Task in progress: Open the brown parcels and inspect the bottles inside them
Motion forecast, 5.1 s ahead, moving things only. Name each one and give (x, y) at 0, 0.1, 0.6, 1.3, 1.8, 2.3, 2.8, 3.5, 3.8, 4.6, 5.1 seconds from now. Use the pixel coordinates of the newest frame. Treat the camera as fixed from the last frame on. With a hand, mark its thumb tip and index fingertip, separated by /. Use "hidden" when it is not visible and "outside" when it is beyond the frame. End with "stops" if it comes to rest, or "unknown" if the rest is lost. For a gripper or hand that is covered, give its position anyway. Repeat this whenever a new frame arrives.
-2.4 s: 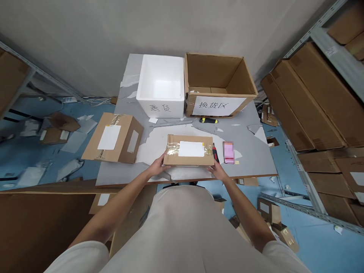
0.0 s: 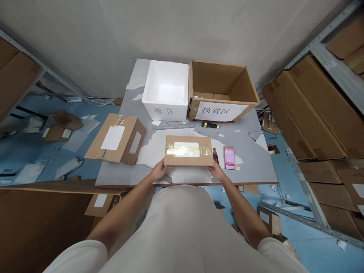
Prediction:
red and black utility knife: (216, 156) (216, 156) (216, 156) (216, 156) (216, 156) (216, 157) (205, 154) (180, 147) (203, 147) (228, 156) (225, 153)
left hand: (171, 168)/(170, 158) (170, 164)/(170, 157) (171, 153)/(172, 155) (170, 169)/(171, 164) (171, 155)/(169, 157) (171, 154)/(167, 152) (183, 167)/(185, 159) (182, 167)/(184, 158) (182, 166)/(183, 157) (188, 169)/(186, 141) (188, 167)/(186, 140)
right hand: (206, 168)/(205, 157) (206, 165)/(205, 157) (208, 152)/(206, 156) (206, 169)/(205, 167) (210, 151)/(207, 158) (212, 166)/(216, 159) unknown

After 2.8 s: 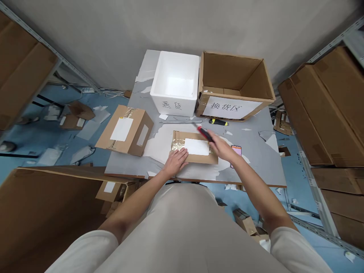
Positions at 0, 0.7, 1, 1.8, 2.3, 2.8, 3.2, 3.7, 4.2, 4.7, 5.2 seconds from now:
red and black utility knife: (213, 151) (185, 141) (210, 140) (248, 154) (244, 148) (243, 158) (254, 157) (232, 151) (213, 117) (225, 155) (227, 156)
left hand: (188, 163)/(191, 154) (187, 162)/(189, 154) (188, 162)/(189, 153) (193, 165)/(193, 137) (193, 163)/(192, 136) (193, 161)/(192, 136) (193, 158)/(192, 135) (177, 134)/(177, 135) (180, 165)/(179, 163) (188, 125)/(187, 118) (180, 128)/(180, 124)

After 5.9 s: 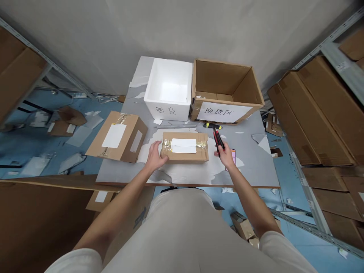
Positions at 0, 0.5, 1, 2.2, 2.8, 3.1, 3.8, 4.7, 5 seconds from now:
brown taped cardboard parcel: (184, 147) (186, 148) (185, 149) (185, 149) (183, 155) (184, 151) (184, 150) (186, 148) (187, 148)
red and black utility knife: (218, 140) (214, 149) (212, 153) (215, 156) (213, 148) (211, 146) (210, 162) (210, 142) (178, 145)
left hand: (169, 156)/(163, 142) (182, 166)/(181, 138) (184, 164)/(181, 138) (167, 163)/(160, 150) (165, 156)/(164, 152) (168, 151)/(167, 148) (167, 166)/(167, 161) (175, 161)/(175, 153) (179, 162)/(180, 152)
right hand: (219, 146)/(219, 140) (217, 156)/(216, 147) (215, 160)/(213, 151) (210, 161)/(212, 157) (207, 154)/(210, 153) (207, 148)/(209, 149) (204, 166)/(208, 165) (205, 150)/(205, 138) (185, 150)/(175, 143)

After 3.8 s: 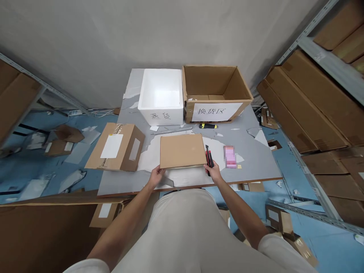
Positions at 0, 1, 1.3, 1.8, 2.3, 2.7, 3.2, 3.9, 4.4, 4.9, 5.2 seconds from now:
red and black utility knife: (209, 160) (206, 139) (175, 147) (174, 148) (197, 145) (218, 150) (223, 152) (218, 154) (222, 162) (235, 165) (217, 166)
left hand: (167, 169)/(167, 165) (174, 162)/(173, 155) (178, 164)/(178, 154) (179, 165)/(178, 156) (179, 165)/(178, 156) (179, 165)/(179, 156) (181, 165)/(177, 148) (181, 166)/(177, 142) (180, 168)/(177, 143) (181, 164)/(176, 142) (166, 137)/(165, 133)
right hand: (204, 165)/(208, 163) (202, 148)/(200, 137) (182, 150)/(172, 145) (181, 150)/(170, 147) (203, 149)/(193, 149) (227, 152)/(214, 148) (225, 156)/(224, 147) (222, 158)/(218, 150) (225, 166)/(220, 158) (234, 168)/(232, 161) (214, 166)/(213, 165)

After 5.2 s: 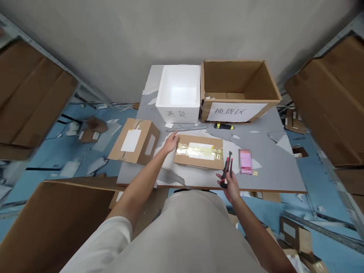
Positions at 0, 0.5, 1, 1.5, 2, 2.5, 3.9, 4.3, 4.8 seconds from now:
red and black utility knife: (227, 171) (219, 136) (221, 141) (218, 174) (218, 136) (231, 153) (231, 158) (231, 164) (231, 181)
left hand: (176, 137)/(175, 132) (172, 160)/(171, 159) (181, 161)/(178, 154) (188, 131)/(188, 128) (171, 157)/(169, 156) (188, 159)/(183, 141) (192, 165)/(185, 140) stops
right hand: (224, 171)/(223, 169) (217, 136)/(219, 136) (219, 144)/(220, 142) (217, 177)/(216, 173) (218, 140)/(218, 137) (229, 158)/(232, 149) (233, 166)/(227, 155) (234, 172)/(231, 160) (232, 185)/(231, 173)

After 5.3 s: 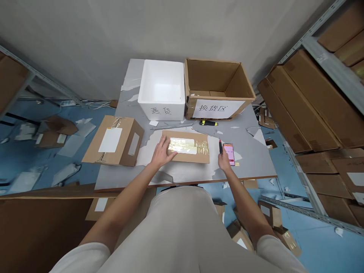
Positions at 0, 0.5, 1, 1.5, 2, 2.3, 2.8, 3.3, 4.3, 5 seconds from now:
red and black utility knife: (221, 149) (211, 152) (208, 161) (208, 161) (208, 161) (208, 161) hidden hidden hidden hidden
left hand: (177, 152)/(170, 139) (173, 156)/(173, 146) (172, 161)/(176, 153) (173, 162)/(176, 155) (164, 163)/(166, 139) (164, 161)/(166, 130) (168, 139)/(168, 125) (172, 148)/(170, 127) (169, 166)/(166, 136) (169, 163)/(163, 140)
right hand: (219, 154)/(222, 146) (210, 160)/(213, 152) (197, 146)/(195, 137) (202, 124)/(201, 120) (197, 157)/(195, 147) (197, 161)/(194, 142) (196, 163)/(196, 153) (197, 169)/(201, 168) (205, 152)/(201, 138) (178, 155)/(171, 152)

